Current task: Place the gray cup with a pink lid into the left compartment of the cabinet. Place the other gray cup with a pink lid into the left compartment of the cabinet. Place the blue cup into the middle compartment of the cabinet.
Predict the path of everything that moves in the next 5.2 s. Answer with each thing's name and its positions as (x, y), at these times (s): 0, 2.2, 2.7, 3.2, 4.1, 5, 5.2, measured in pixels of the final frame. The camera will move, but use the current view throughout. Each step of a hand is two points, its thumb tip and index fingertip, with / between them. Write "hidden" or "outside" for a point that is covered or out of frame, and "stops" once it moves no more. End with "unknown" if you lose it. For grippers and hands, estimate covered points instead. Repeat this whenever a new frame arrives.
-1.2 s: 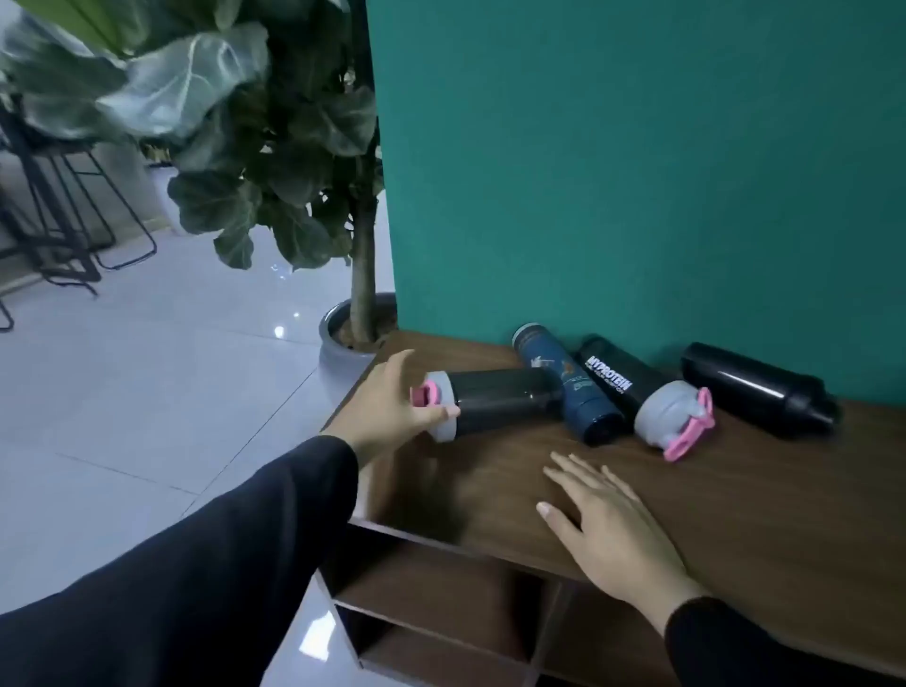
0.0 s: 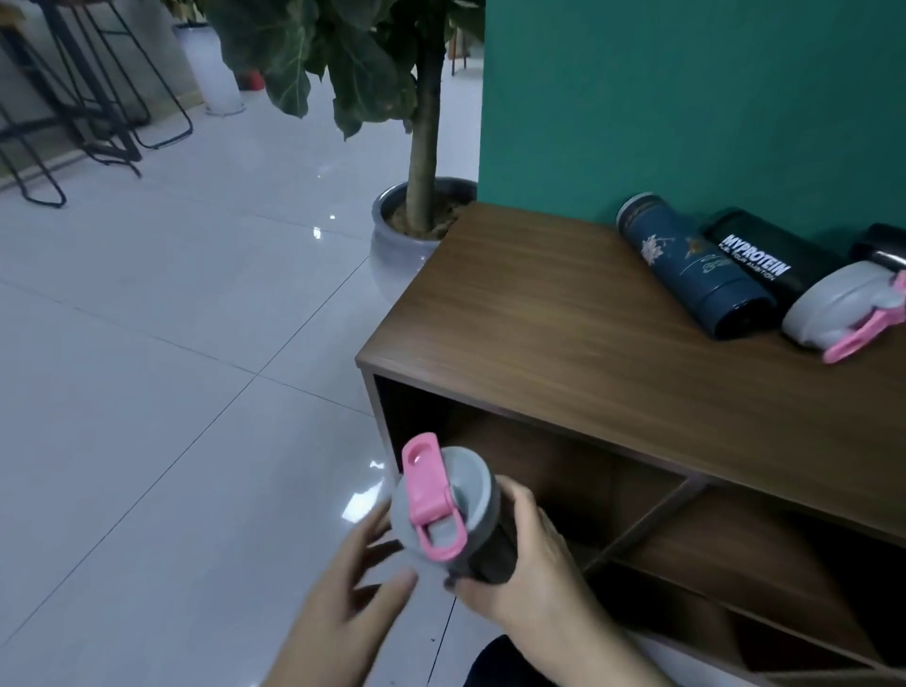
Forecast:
gray shaker cup with pink lid: (456, 516) (478, 443) stops
gray MyProtein shaker cup with pink lid: (804, 283) hidden (636, 597) (565, 482) stops
blue patterned thermos cup: (694, 266) (694, 266) (694, 266) (694, 266) (694, 266) outside (883, 513)

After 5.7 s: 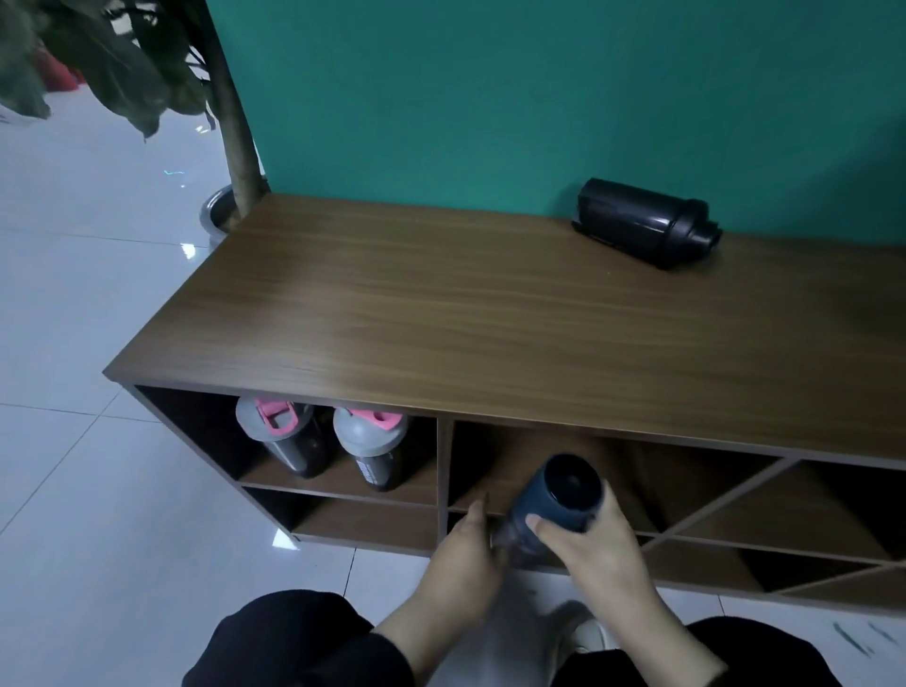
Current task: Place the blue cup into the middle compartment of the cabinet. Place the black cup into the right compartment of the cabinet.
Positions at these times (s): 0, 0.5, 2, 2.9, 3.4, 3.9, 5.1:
blue patterned thermos cup: (549, 510) (509, 454) stops
black shaker cup: (647, 224) (647, 224) (647, 224) (652, 206) hidden hidden hidden
left hand: (507, 547)/(482, 493) (487, 498)/(484, 460) (528, 293)/(513, 261) (545, 298)/(517, 253) unknown
right hand: (522, 524)/(557, 482) (494, 460)/(511, 440) (686, 273)/(755, 260) (665, 201)/(719, 191) unknown

